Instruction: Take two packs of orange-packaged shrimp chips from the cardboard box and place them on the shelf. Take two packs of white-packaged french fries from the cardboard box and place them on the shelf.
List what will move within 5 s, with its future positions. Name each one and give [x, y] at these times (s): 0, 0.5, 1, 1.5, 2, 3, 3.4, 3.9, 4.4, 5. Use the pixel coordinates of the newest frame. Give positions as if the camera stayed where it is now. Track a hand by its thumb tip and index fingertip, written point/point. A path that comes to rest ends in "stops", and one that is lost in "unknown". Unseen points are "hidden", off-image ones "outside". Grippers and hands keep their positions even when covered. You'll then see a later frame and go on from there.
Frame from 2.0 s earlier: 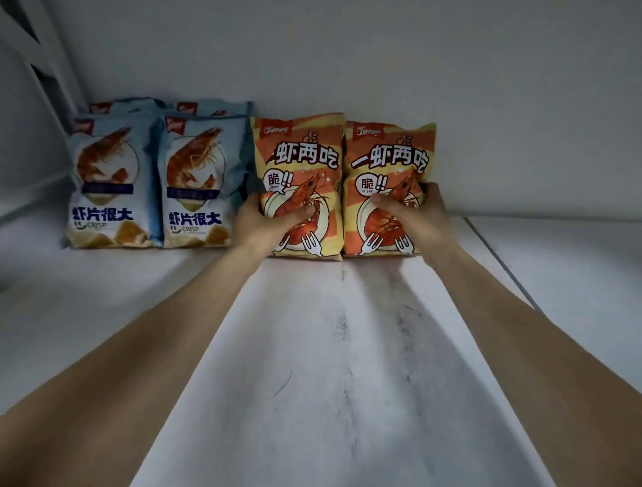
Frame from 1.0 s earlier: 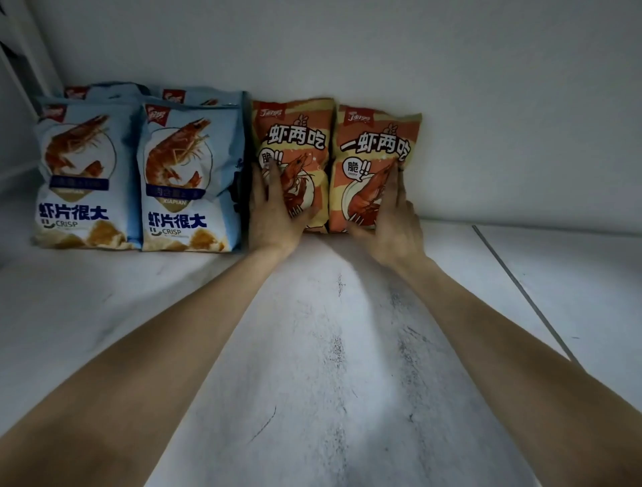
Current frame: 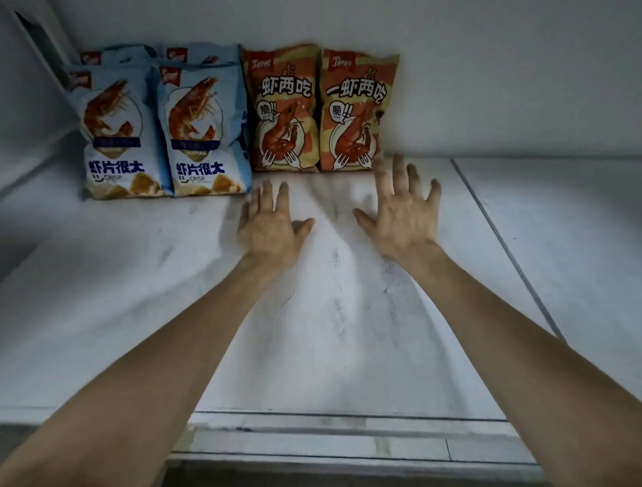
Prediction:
left hand: [311, 214]/[280, 178] [315, 322]/[280, 265] outside/[368, 472] unknown
right hand: [357, 207]/[382, 155] [397, 314]/[433, 254] outside unknown

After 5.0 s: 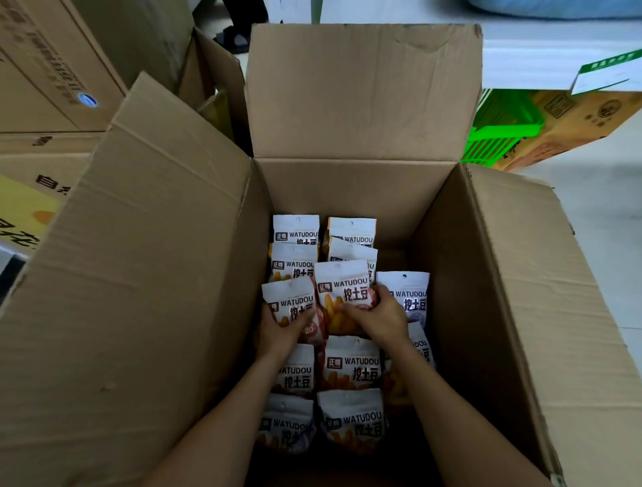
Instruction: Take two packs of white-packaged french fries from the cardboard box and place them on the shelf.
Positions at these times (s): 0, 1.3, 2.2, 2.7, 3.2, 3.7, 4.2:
white french fries pack: [344, 295] [413, 291] hidden hidden hidden hidden hidden
left hand: [314, 310]/[284, 297] [310, 342]/[254, 293] unknown
right hand: [337, 302]/[359, 291] [394, 288]/[414, 284] unknown

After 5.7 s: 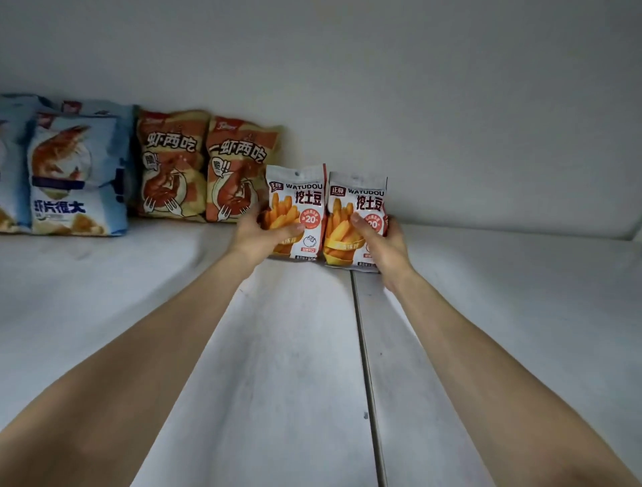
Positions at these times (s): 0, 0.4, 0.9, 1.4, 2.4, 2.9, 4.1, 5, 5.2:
white french fries pack: [295, 212] [300, 192] [303, 189] [302, 188] [299, 176] [299, 176] hidden hidden hidden
white french fries pack: [355, 221] [348, 199] [349, 192] [344, 189] [350, 178] [350, 178] hidden hidden hidden
left hand: [305, 226]/[281, 205] [308, 203]/[290, 182] [310, 195]/[286, 179] [311, 207]/[282, 170] [299, 274]/[284, 236] [309, 402]/[289, 325] unknown
right hand: [350, 214]/[367, 214] [346, 191]/[358, 194] [344, 183]/[365, 189] [331, 214]/[361, 175] [356, 268]/[376, 226] [392, 394]/[417, 328] unknown

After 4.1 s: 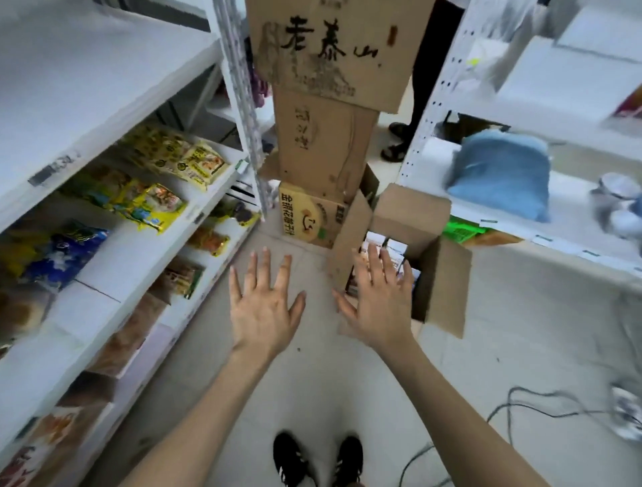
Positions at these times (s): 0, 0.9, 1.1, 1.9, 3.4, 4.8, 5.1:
white french fries pack: hidden [366, 280] [366, 280] [366, 280] [376, 268] [401, 256] [395, 265]
white french fries pack: hidden [387, 283] [387, 283] [387, 283] [397, 273] [438, 266] [440, 266]
left hand: [302, 290]/[282, 260] [402, 296]/[391, 269] [397, 281]/[388, 258] [375, 280]/[364, 263] [382, 275]/[368, 267] [410, 264]/[392, 260] [408, 271]/[383, 271]
right hand: [339, 288]/[361, 259] [446, 313]/[462, 298] [428, 295]/[445, 284] [388, 287]/[400, 284] [390, 278]/[404, 270] [429, 270]/[446, 259] [432, 275]/[442, 255]

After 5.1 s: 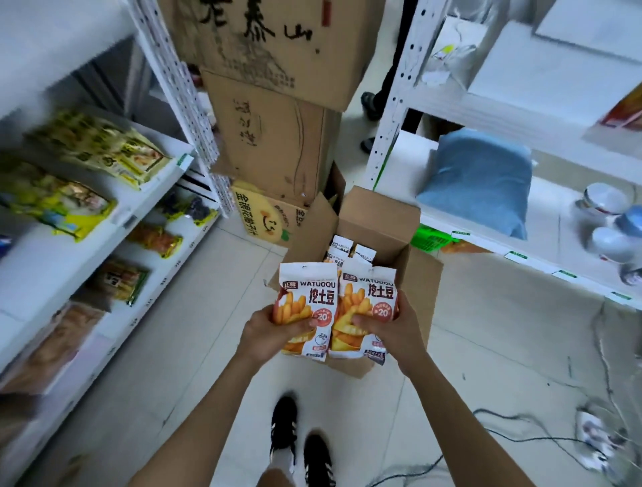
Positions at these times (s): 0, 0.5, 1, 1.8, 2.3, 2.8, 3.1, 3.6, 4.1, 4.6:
white french fries pack: [306, 309] [142, 387] outside outside outside outside outside outside outside outside
white french fries pack: [363, 310] [230, 351] outside outside outside outside outside outside outside outside
left hand: [318, 320]/[301, 310] [141, 424]/[143, 398] outside outside outside outside outside outside outside outside
right hand: [351, 322]/[371, 293] [223, 379]/[237, 326] outside outside outside outside outside outside outside outside

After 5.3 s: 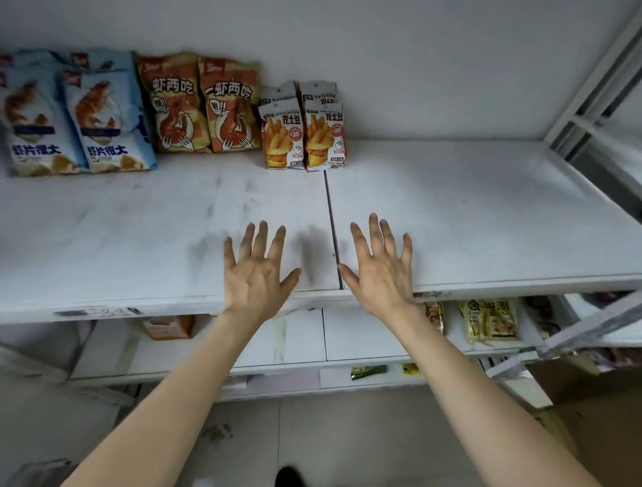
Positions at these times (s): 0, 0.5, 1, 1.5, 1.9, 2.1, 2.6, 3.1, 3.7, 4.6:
left hand: [298, 266]/[278, 225] [338, 410]/[321, 345] outside outside outside outside outside outside outside outside
right hand: [342, 263]/[358, 226] [390, 415]/[418, 366] outside outside unknown

